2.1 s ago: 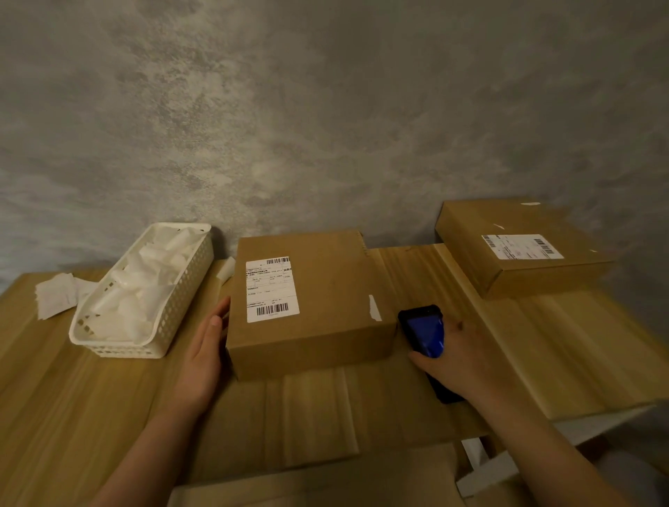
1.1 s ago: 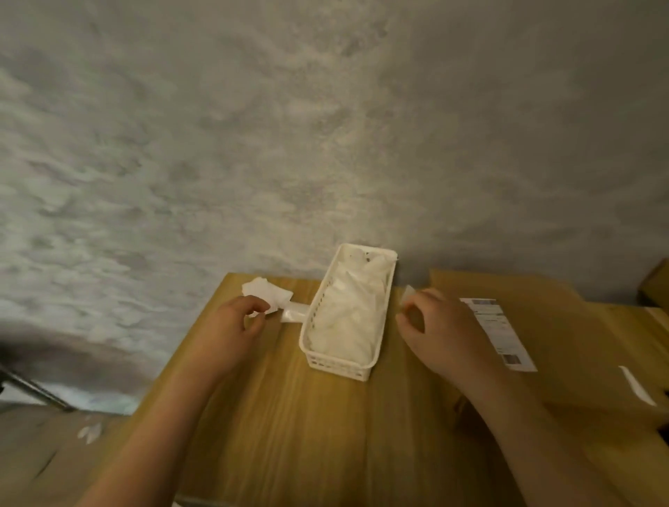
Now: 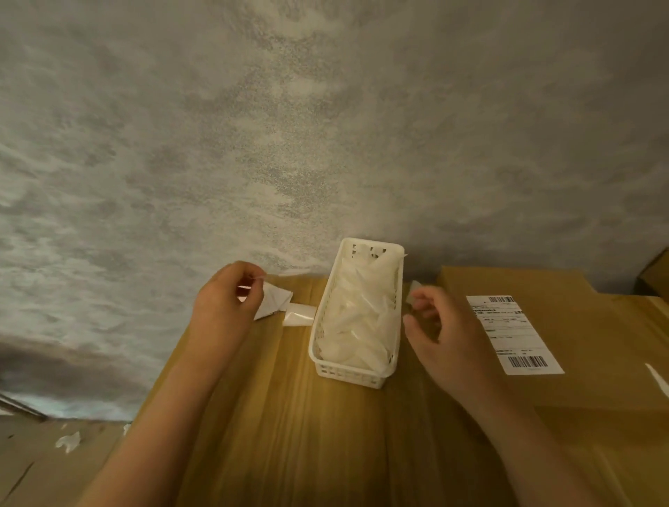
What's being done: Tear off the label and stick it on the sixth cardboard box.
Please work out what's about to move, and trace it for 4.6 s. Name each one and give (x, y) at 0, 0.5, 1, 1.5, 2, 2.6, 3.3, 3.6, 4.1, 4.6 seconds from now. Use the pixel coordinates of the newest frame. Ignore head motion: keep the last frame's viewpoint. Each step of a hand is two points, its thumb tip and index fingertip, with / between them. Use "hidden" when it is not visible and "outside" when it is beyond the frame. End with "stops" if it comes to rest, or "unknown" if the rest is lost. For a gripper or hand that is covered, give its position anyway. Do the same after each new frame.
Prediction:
white sticker label with red stamp: (267, 278) (460, 343) (542, 342) (545, 343) (537, 344) (523, 360) (505, 358) (506, 353) (487, 341) (492, 347)
left hand: (257, 281)/(265, 278) (430, 333)/(445, 332) (483, 362)/(498, 370) (505, 374)/(516, 378) (499, 377)/(515, 381) (551, 380)/(546, 378) (511, 369)/(533, 371) (527, 364)/(526, 365) (484, 353)/(503, 352) (507, 356)/(506, 361)
right hand: (402, 315)/(407, 295) (486, 332)/(470, 322) (576, 336)/(577, 315) (583, 336)/(579, 313) (573, 339)/(571, 313) (547, 382)/(533, 368) (528, 366)/(522, 362) (524, 359)/(519, 356) (507, 351)/(500, 341) (505, 350)/(498, 347)

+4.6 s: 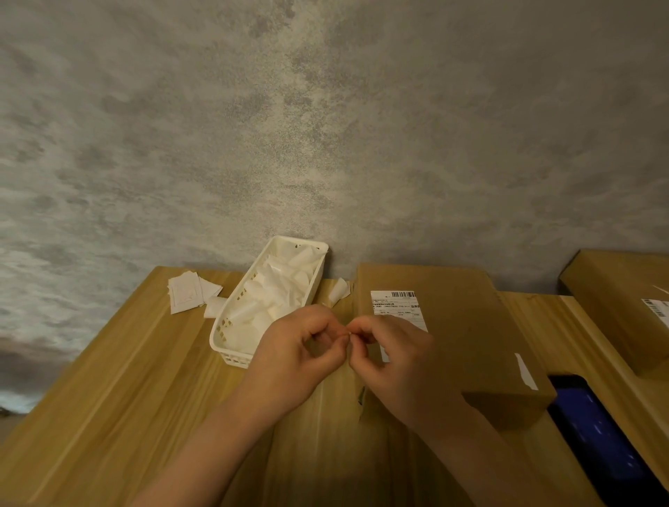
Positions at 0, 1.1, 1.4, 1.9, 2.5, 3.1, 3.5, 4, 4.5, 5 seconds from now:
white sticker label with red stamp: (348, 332) (342, 297) (343, 298) (330, 332) (331, 342) stops
left hand: (349, 339)/(349, 344) (320, 309)/(326, 311) (304, 313)/(313, 323) (311, 314)/(321, 314) (313, 317)/(322, 321) (316, 320)/(323, 323) (313, 320)/(319, 327) (315, 320)/(320, 326) (316, 321)/(321, 326) (326, 328)/(319, 284)
right hand: (354, 334)/(350, 332) (394, 304)/(384, 300) (390, 315)/(377, 329) (387, 317)/(376, 321) (374, 338)/(371, 346) (367, 341)/(361, 352) (365, 346)/(362, 354) (367, 346)/(365, 357) (366, 348)/(366, 359) (367, 342)/(360, 353)

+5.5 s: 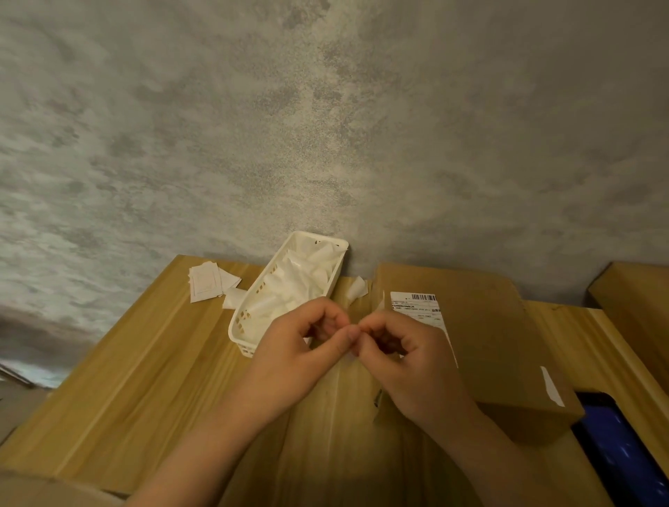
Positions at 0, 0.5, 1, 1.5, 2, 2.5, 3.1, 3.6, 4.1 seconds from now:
white sticker label with red stamp: (353, 330) (309, 320) (157, 285) (167, 289) (227, 291) (387, 317) (505, 331) (510, 340) (513, 342)
glossy white label backing paper: hidden (323, 310) (321, 213) (298, 251) hidden hidden hidden hidden hidden
left hand: (360, 327)/(356, 331) (290, 307)/(295, 321) (132, 275)/(140, 283) (146, 277)/(155, 287) (213, 279)/(219, 291) (375, 291)/(373, 294) (486, 316)/(476, 307) (489, 329)/(482, 321) (491, 344)/(483, 330)
right hand: (352, 335)/(350, 344) (341, 319)/(331, 329) (324, 221)/(324, 231) (299, 253)/(307, 253) (225, 306)/(253, 301) (402, 329)/(409, 337) (538, 327)/(540, 348) (538, 337)/(549, 359) (545, 352)/(535, 327)

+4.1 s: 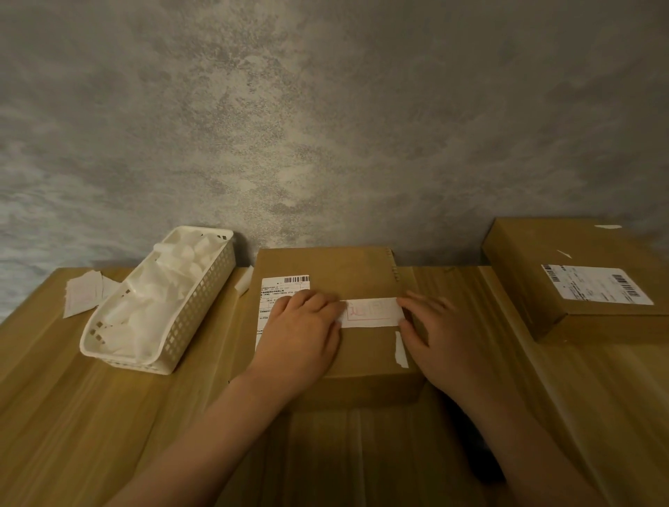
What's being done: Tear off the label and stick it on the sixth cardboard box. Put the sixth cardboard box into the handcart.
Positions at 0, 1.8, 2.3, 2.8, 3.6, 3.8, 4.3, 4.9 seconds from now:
cardboard box with shipping label: (340, 320) hidden outside outside outside outside outside outside
white sticker label with red stamp: (371, 313) hidden outside outside outside outside outside outside

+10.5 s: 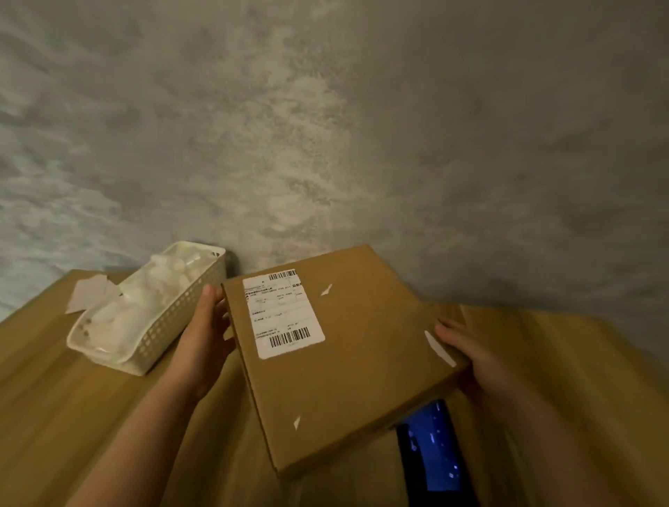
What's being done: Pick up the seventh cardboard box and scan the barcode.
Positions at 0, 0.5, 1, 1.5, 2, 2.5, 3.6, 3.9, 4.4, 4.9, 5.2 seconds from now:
cardboard box with shipping label and clear tape: (340, 350) (309, 340) stops
black handheld scanner with blue screen: (434, 450) (434, 450) (434, 450) (425, 444) (427, 443) (382, 361) (312, 383) (354, 364) (432, 406) (432, 419) (432, 425)
left hand: (218, 284)/(252, 294) (231, 348)/(231, 314) (226, 352)/(226, 315) (205, 352)/(226, 329) (205, 352)/(227, 328) (203, 354)/(226, 330) (207, 355)/(227, 330) (206, 354)/(227, 332) (202, 355)/(224, 331) (202, 354)/(227, 335) (196, 365)/(208, 343)
right hand: (431, 327)/(423, 318) (381, 348)/(375, 337) (375, 356)/(388, 340) (384, 446)/(440, 388) (391, 452)/(443, 412) (352, 371)/(393, 348) (285, 392)/(327, 369) (331, 365)/(369, 351) (407, 406)/(454, 386) (405, 420)/(453, 397) (403, 381)/(444, 360)

